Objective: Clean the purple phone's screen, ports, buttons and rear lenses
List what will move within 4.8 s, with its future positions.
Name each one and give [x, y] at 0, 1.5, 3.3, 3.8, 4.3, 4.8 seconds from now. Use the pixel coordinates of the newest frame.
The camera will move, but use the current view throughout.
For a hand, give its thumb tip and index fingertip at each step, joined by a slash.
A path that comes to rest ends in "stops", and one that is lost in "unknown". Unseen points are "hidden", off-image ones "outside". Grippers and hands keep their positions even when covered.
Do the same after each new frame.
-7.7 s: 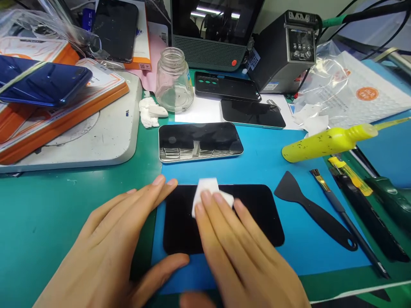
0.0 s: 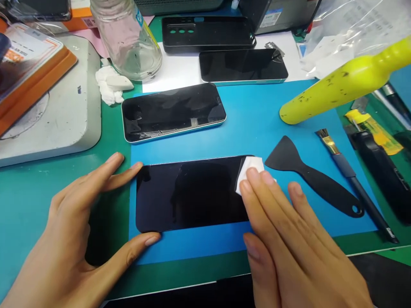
white cleaning wipe: [252, 174] [233, 185] hidden hidden outside [287, 237]
right hand: [252, 235]/[243, 189] [213, 241]/[214, 199] unknown

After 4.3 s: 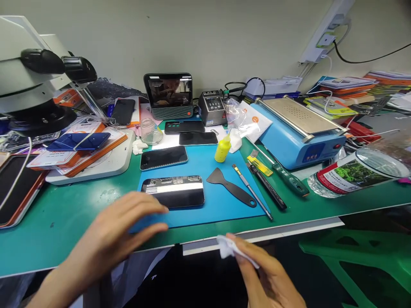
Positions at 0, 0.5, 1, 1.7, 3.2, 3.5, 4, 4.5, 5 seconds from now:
purple iPhone: [172, 193] [172, 194] [171, 199] [171, 198] [168, 198] [169, 200] [168, 202] [180, 195] [167, 206]
white cleaning wipe: [232, 250] [200, 199] [188, 202] [169, 204] [190, 188] [192, 191] [169, 209] [239, 216] [241, 216]
left hand: [163, 225]/[167, 215] [150, 206]/[145, 174] [151, 218]/[144, 176] [151, 221]/[144, 175] [150, 216]/[146, 176] [150, 216]/[147, 176] [149, 216]/[148, 179] [182, 207]/[186, 175] [139, 172]/[184, 176]
right hand: [234, 248]/[233, 243] [202, 205]/[196, 196] [187, 221]/[181, 205] [174, 222]/[166, 208] [183, 209]/[176, 195] [185, 212]/[176, 199] [174, 226]/[164, 217] [246, 217]/[240, 210] [248, 214]/[242, 207]

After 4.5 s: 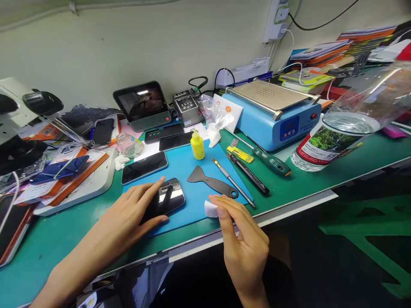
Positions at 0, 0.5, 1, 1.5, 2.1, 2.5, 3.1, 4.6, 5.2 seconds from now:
purple iPhone: [163, 200] [140, 214] [113, 236] [122, 217] [154, 194] [156, 198] [147, 207] [157, 204] [151, 208]
white cleaning wipe: [211, 209] [214, 206] [211, 202] [210, 203] [210, 204] [209, 205] [209, 205] [209, 205] [204, 197]
left hand: [165, 212]/[164, 178] [96, 185]/[158, 180] [74, 202]/[142, 184] [85, 184]/[141, 180] [160, 206]/[157, 174] [163, 211]/[156, 175] [142, 224]/[136, 168] [158, 214]/[148, 172] [143, 223]/[139, 188]
right hand: [221, 208]/[210, 203] [220, 205]/[211, 199] [211, 200]/[205, 193] [209, 201]/[204, 194] [211, 204]/[203, 198] [211, 204]/[203, 199] [209, 204]/[200, 199] [210, 202]/[200, 198] [203, 189]/[198, 186]

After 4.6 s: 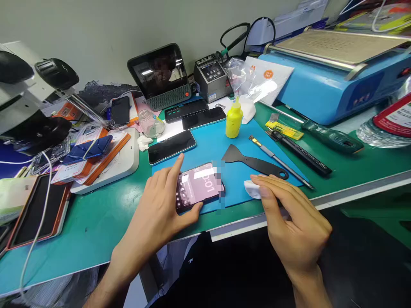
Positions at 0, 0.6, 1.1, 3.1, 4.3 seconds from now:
purple iPhone: [196, 187] [188, 191] [186, 194] hidden hidden
white cleaning wipe: [252, 189] [249, 180] [230, 171] [219, 164] [219, 161]
small gray-handled brush: [280, 162] [280, 162] [280, 162] [280, 162] [291, 135]
left hand: [196, 197]/[185, 152] [182, 206]/[174, 170] [178, 207]/[172, 179] unknown
right hand: [261, 186]/[251, 181] [258, 171]/[252, 167] [236, 163]/[229, 159] [224, 157]/[216, 151] [274, 125]/[269, 127]

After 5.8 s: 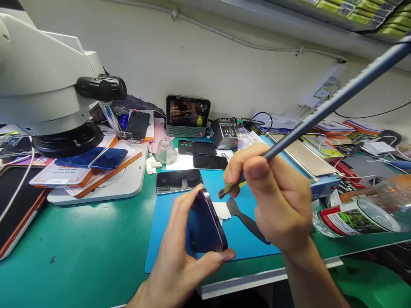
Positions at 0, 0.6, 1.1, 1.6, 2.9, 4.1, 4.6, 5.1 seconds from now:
purple iPhone: [205, 223] [214, 222] [216, 221] [217, 222] stops
small gray-handled brush: [308, 122] [257, 154] [256, 164] [253, 172] [248, 170] [250, 167] [255, 177] [251, 164]
left hand: [228, 244]/[202, 187] [237, 246]/[206, 185] [246, 255]/[207, 183] [245, 254]/[206, 182] [242, 250]/[205, 187] [243, 252]/[205, 187] [243, 253]/[205, 187] [225, 242]/[204, 187]
right hand: [249, 156]/[232, 184] [244, 159]/[224, 189] [247, 164]/[225, 191] [247, 164]/[227, 192] [232, 162]/[228, 192] [235, 167]/[227, 193] [229, 178]/[227, 196] [200, 189]/[223, 185]

